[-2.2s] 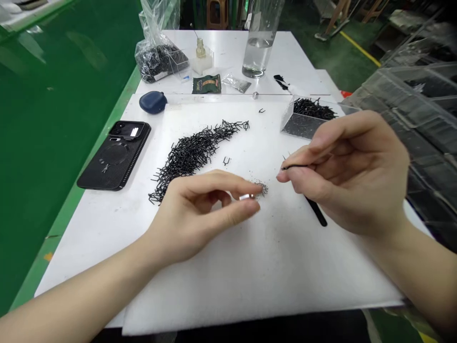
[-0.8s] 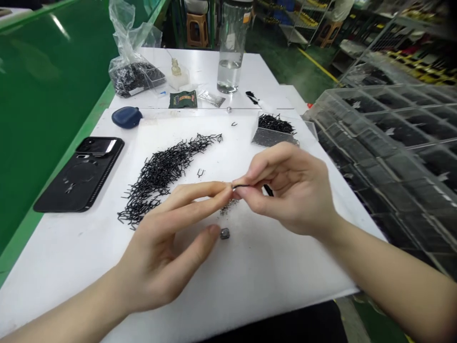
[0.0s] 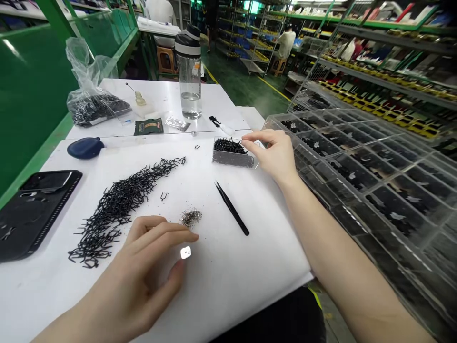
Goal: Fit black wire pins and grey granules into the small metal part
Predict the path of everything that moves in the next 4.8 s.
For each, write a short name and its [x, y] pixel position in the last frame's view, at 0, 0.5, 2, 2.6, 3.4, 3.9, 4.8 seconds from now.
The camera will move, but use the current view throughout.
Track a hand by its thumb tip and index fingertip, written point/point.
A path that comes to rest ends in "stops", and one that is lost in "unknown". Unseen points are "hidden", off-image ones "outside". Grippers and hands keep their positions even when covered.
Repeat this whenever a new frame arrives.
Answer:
black tweezers: [233, 210] [233, 211] [233, 184] [229, 186] [224, 207] [224, 204] [217, 206]
left hand: [180, 257]/[197, 241] [180, 253]/[187, 245] [184, 251]/[188, 251] [187, 249]/[191, 246] [188, 251]/[191, 246] stops
right hand: [244, 138]/[247, 138] [225, 207]/[226, 195] [201, 214]/[200, 212] [202, 212]/[201, 211] [203, 240]/[190, 238] [202, 237]/[192, 238] [186, 245]/[179, 233]

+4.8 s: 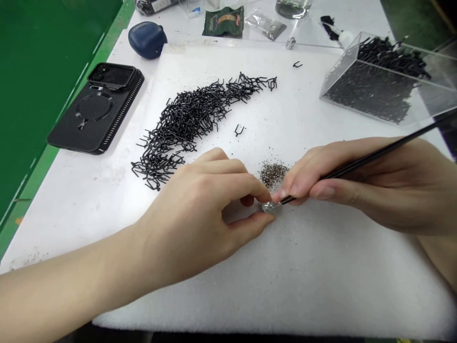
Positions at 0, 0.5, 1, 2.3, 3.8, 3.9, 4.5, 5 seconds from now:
black tweezers: [368, 159] [367, 159] [365, 160] [366, 157] [370, 158] [371, 158] [378, 147] [398, 130]
left hand: [263, 212]/[269, 206] [263, 213]/[269, 205] [265, 213]/[269, 205] [266, 212]/[269, 205] [264, 214]/[268, 207] [264, 214]/[269, 207] [263, 211]/[270, 208] [267, 217]/[261, 201]
right hand: [294, 208]/[273, 184] [300, 201]/[292, 197] [301, 196]/[292, 200] [304, 195]/[299, 198] [300, 200]/[293, 199] [300, 199]/[293, 200] [312, 176]/[310, 177] [304, 174]/[298, 173]

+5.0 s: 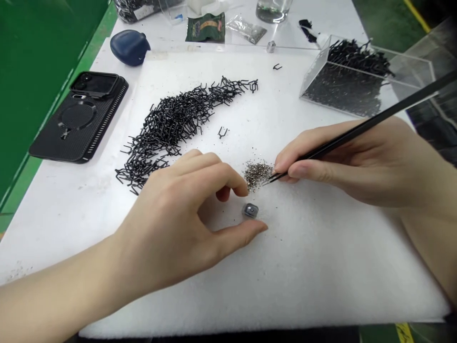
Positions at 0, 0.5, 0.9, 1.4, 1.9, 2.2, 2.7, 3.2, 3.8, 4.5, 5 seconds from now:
small silver metal block: [250, 211] [250, 210] [251, 209] [251, 210] [250, 209] [250, 209] [247, 211] [242, 205] [241, 189] [239, 177] [239, 181]
black tweezers: [361, 129] [352, 142] [343, 151] [340, 154] [371, 165] [336, 196] stops
black forked wire pin: [223, 133] [223, 133] [223, 133] [223, 133] [223, 133] [223, 133] [212, 137] [279, 118] hidden [276, 178] [266, 183]
left hand: [252, 217]/[245, 201] [244, 213]/[250, 211] [246, 214]/[250, 211] [248, 212]/[252, 210] [244, 212]/[248, 209] [246, 216]/[247, 211] [248, 217]/[252, 212] [242, 218]/[250, 207] [244, 212]/[269, 181] [251, 200]/[249, 165] [252, 200]/[252, 165]
right hand: [283, 174]/[277, 173] [278, 190]/[274, 196] [275, 199]/[271, 202] [276, 198]/[268, 201] [317, 151]/[303, 155] [329, 159]/[302, 163] [222, 137]/[215, 142] [272, 121]/[278, 116] unknown

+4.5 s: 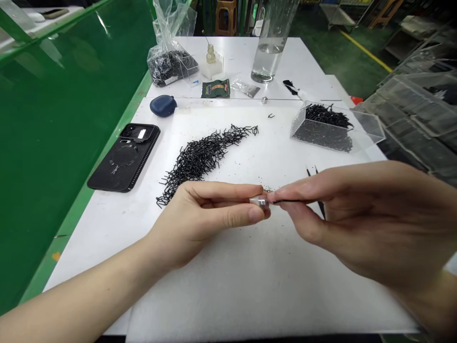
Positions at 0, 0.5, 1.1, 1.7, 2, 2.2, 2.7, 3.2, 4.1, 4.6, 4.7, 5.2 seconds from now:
small silver metal block: [260, 202] [260, 204] [260, 206] [262, 213] [263, 214] [261, 213] [261, 208] [255, 197] [263, 234] stops
black forked wire pin: [282, 202] [275, 205] [275, 206] [280, 216] [281, 217] [280, 214] [281, 210] [306, 177] [291, 180] [295, 181] [296, 179] [301, 178]
left hand: [267, 216]/[265, 194] [268, 216]/[266, 194] [268, 218]/[266, 196] [271, 234]/[264, 210] [269, 234]/[264, 209] [270, 233]/[263, 207] [270, 227]/[265, 202] [272, 209]/[272, 181] [257, 230]/[294, 192] [248, 221]/[300, 189] [247, 217]/[302, 189] [245, 206]/[293, 192]
right hand: [281, 202]/[285, 189] [279, 207]/[283, 198] [281, 201]/[279, 202] [281, 215]/[288, 218] [280, 215]/[290, 219] [281, 213]/[292, 217] [283, 210]/[295, 210] [295, 184]/[330, 170] [286, 187]/[316, 166] [283, 188]/[317, 169] [283, 188]/[319, 170] [296, 190]/[330, 174]

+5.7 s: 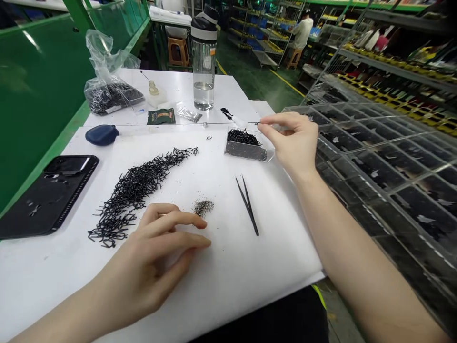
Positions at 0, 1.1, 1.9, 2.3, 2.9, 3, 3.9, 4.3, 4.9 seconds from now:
black tweezers: [248, 206] [231, 161] [243, 185] [244, 186] [243, 186] [243, 187] [242, 188] [242, 189] [234, 205]
left hand: [186, 244]/[210, 244] [204, 248]/[198, 244] [197, 243]/[199, 243] [198, 244]/[198, 244] stops
right hand: [261, 127]/[260, 124] [225, 187]/[213, 191] [210, 210]/[211, 208] [211, 212]/[210, 210] [211, 211]/[211, 211] [210, 211]/[210, 210] [211, 213]/[211, 210] [213, 212]/[211, 211] [207, 234]/[207, 234]

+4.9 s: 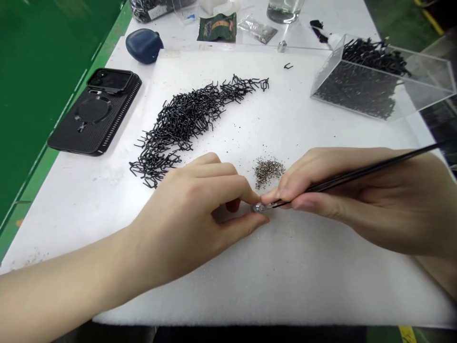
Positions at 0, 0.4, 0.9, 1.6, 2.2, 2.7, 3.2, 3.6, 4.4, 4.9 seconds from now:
black tweezers: [361, 172] [358, 176] [352, 176] [352, 172] [350, 172] [351, 171] [350, 173] [353, 172] [407, 123] [390, 134]
right hand: [282, 206]/[283, 206] [282, 208]/[283, 206] [286, 209]/[284, 205] [287, 206]/[283, 203] [284, 202]/[283, 201] [286, 203]/[284, 201] [287, 205]/[284, 204] [286, 204]/[285, 206] [300, 170]/[301, 169] [301, 174]/[297, 172]

